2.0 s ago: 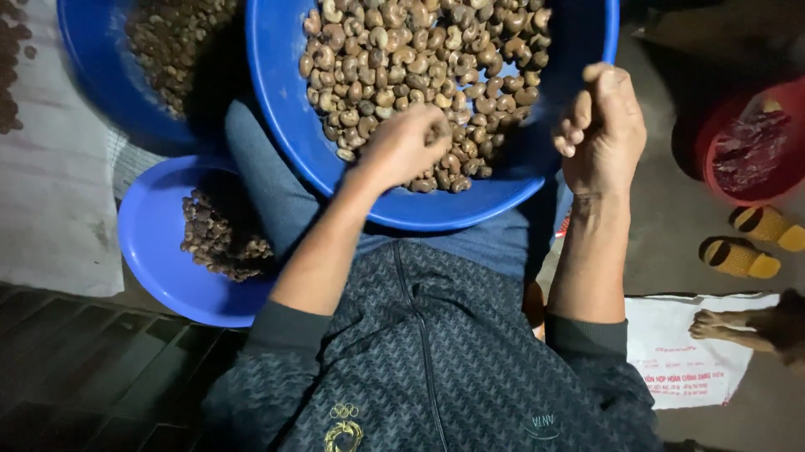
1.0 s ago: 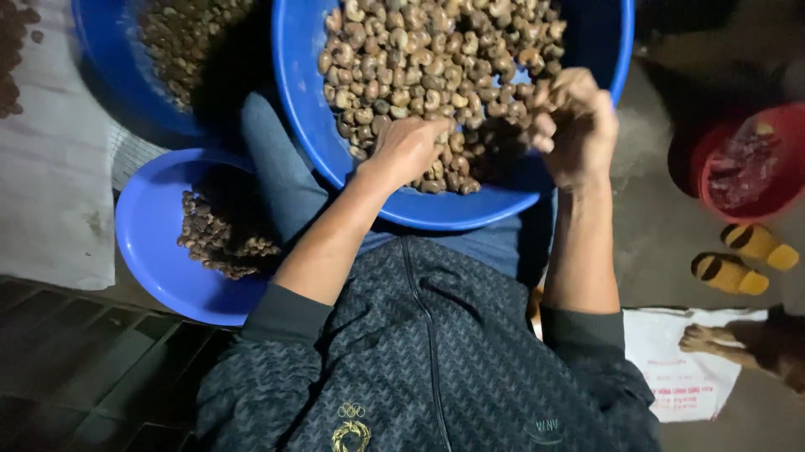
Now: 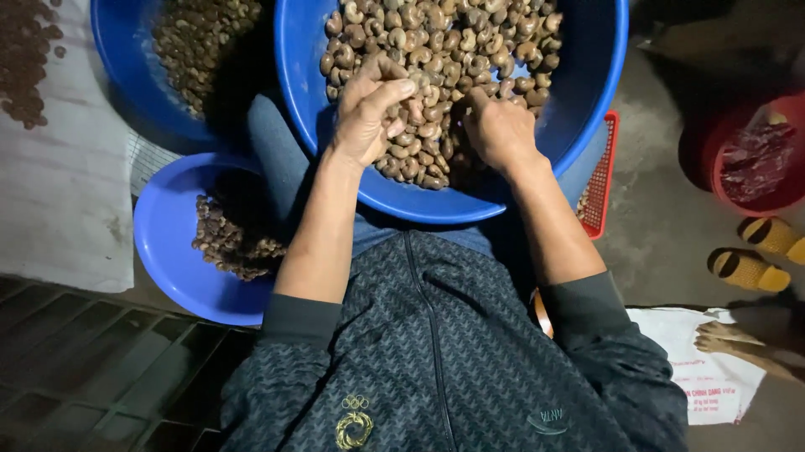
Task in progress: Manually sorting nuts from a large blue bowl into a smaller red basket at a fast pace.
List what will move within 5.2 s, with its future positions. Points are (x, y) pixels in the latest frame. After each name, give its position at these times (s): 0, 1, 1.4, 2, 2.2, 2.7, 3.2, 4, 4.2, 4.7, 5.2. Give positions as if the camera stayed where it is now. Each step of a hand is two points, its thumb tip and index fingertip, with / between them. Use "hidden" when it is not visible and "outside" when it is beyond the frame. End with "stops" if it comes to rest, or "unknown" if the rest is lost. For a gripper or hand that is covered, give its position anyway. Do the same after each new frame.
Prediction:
handful of cashew nuts: hidden (533, 81) (516, 87) (496, 93) (492, 93) hidden hidden hidden hidden hidden (576, 109)
left hand: (409, 90)/(403, 79) (400, 128)/(403, 108) (407, 144)/(407, 131) (427, 135)/(426, 130) (413, 97)/(424, 101) (424, 123)/(429, 123) (409, 134)/(423, 128) (420, 108)/(431, 96) (397, 85)/(411, 79) (401, 112)/(404, 104) (399, 118)/(397, 107)
right hand: (474, 119)/(476, 98) (576, 54)/(538, 54) (453, 125)/(452, 119) (499, 97)/(501, 77) (489, 111)/(486, 92) (486, 120)/(488, 102) (487, 115)/(493, 97) (448, 167)/(440, 144) (442, 171)/(446, 154) (446, 140)/(447, 132) (616, 84)/(586, 77)

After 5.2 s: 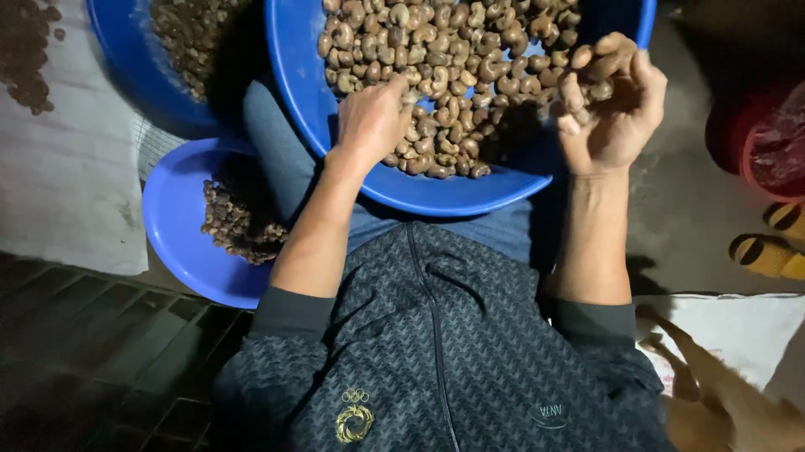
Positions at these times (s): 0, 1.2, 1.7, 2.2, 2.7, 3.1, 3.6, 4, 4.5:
handful of cashew nuts: (594, 85) (572, 81) (485, 120) (389, 156) (416, 166) (638, 129) hidden hidden hidden
left hand: (405, 101)/(402, 89) (425, 86)/(425, 57) (420, 92)/(415, 78) (414, 154)/(413, 143) (427, 181)/(427, 155) (404, 138)/(404, 118) (411, 153)/(414, 133) (418, 167)/(420, 141) (400, 147)/(397, 133)
right hand: (638, 57)/(606, 49) (610, 52)/(587, 71) (495, 82)/(488, 95) (395, 123)/(376, 131) (436, 111)/(404, 122) (690, 100)/(650, 101) (622, 184)/(610, 182) (653, 140)/(660, 117) (418, 146)/(413, 89)

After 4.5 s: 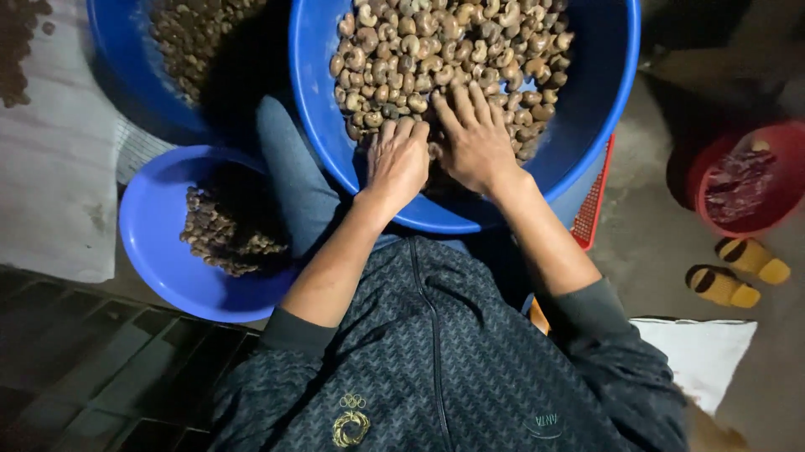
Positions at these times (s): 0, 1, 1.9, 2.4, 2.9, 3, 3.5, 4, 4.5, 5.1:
handful of cashew nuts: hidden hidden hidden hidden (545, 99) (531, 92) (538, 79) (545, 64) (558, 56) (577, 46)
left hand: (423, 147)/(421, 134) (427, 119)/(431, 102) (416, 47)/(426, 35) (421, 50)/(426, 47) (433, 44)/(429, 30) (431, 48)/(426, 24) (429, 63)/(432, 61) (399, 31)/(412, 27) (460, 35)/(455, 40) (464, 52)/(463, 14)
right hand: (439, 148)/(440, 93) (502, 61)/(508, 39) (465, 70)/(472, 45) (488, 50)/(487, 43) (580, 64)/(554, 84) (557, 54)/(540, 74) (487, 40)/(493, 24) (573, 16)/(555, 37) (523, 46)/(537, 18) (596, 11)/(576, 7)

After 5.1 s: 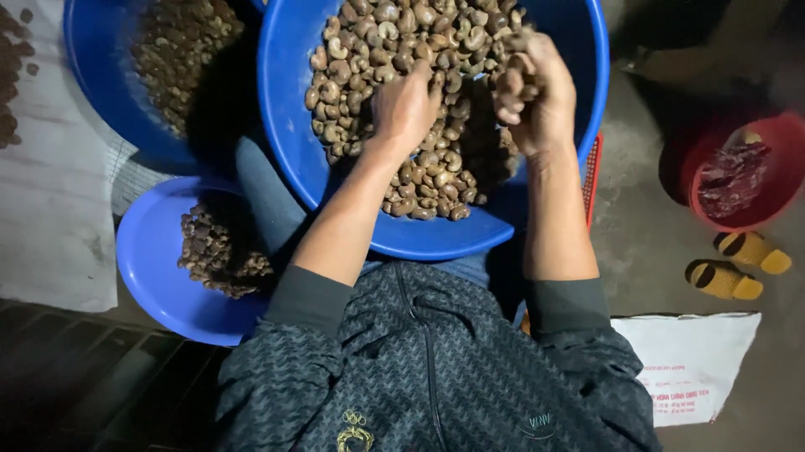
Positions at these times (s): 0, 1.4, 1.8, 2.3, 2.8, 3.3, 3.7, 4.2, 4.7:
handful of cashew nuts: (523, 78) hidden (501, 119) (461, 133) (427, 145) (397, 156) (424, 156) (583, 136) (563, 201)
left hand: (433, 93)/(425, 61) (381, 117)/(384, 114) (392, 126)/(391, 108) (347, 100)/(367, 96) (353, 94)/(362, 90) (389, 109)/(395, 105) (431, 132)/(433, 122) (393, 158)/(390, 149) (408, 153)/(403, 146)
right hand: (532, 45)/(515, 44) (441, 116)/(450, 111) (509, 85)/(492, 93) (440, 107)/(437, 128) (375, 150)/(379, 126) (405, 124)/(383, 139) (426, 103)/(424, 140) (620, 108)/(586, 113) (579, 170)/(575, 178)

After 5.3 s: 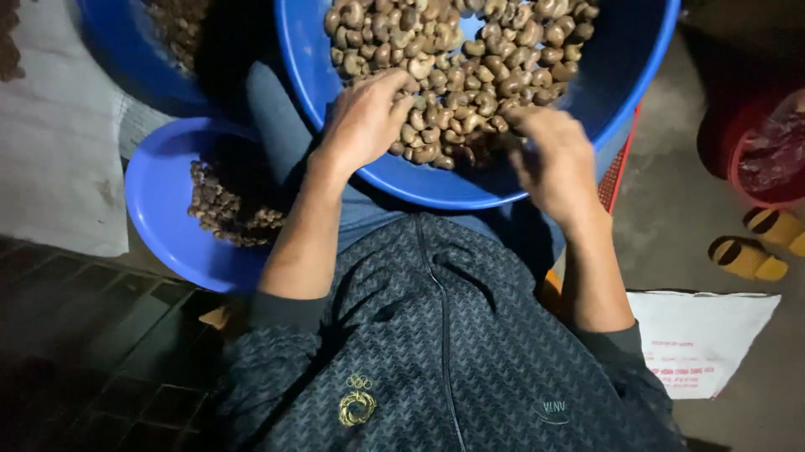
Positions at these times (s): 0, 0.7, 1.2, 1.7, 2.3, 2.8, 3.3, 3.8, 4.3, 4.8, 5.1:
handful of cashew nuts: hidden hidden hidden hidden hidden (443, 46) (439, 62) hidden hidden hidden hidden
left hand: (405, 100)/(408, 91) (380, 107)/(396, 102) (415, 113)/(411, 96) (425, 81)/(428, 70) (442, 54)/(459, 45) (454, 61)/(456, 49) (464, 20)/(469, 41) (497, 65)/(503, 57) (517, 67)/(515, 54) (479, 57)/(488, 33) (464, 38)/(462, 27)
right hand: (524, 153)/(513, 112) (492, 135)/(494, 133) (493, 137)/(493, 128) (490, 138)/(492, 129) (488, 137)/(491, 125) (490, 141)/(495, 132) (477, 180)/(463, 158) (535, 431)/(540, 412) (532, 260)/(528, 245) (545, 145)/(551, 106) (523, 129)/(523, 95)

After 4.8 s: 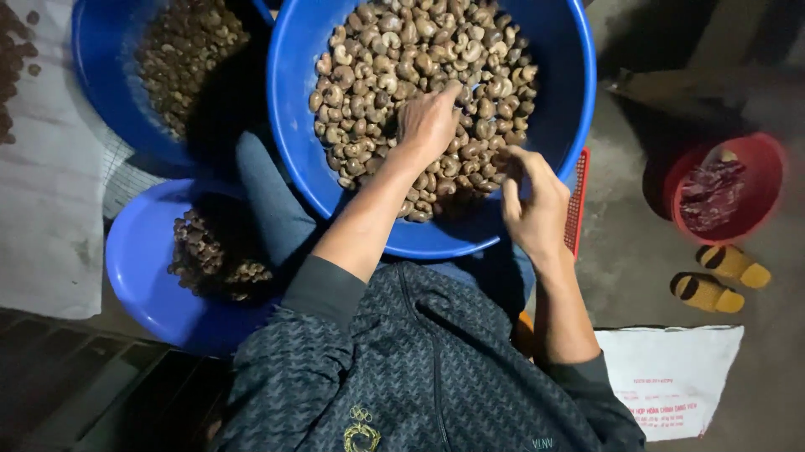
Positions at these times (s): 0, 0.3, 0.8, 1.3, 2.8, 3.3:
handful of cashew nuts: hidden hidden (390, 101) (400, 95) (404, 79) (407, 101)
left hand: (452, 113)/(456, 93) (436, 99)/(433, 91) (387, 78)/(413, 81) (407, 73)/(421, 65) (411, 52)/(430, 59) (408, 83)/(419, 81)
right hand: (512, 183)/(509, 149) (490, 171)/(485, 142) (459, 89)/(481, 77) (469, 104)/(483, 88) (490, 87)/(498, 79) (470, 86)/(478, 86)

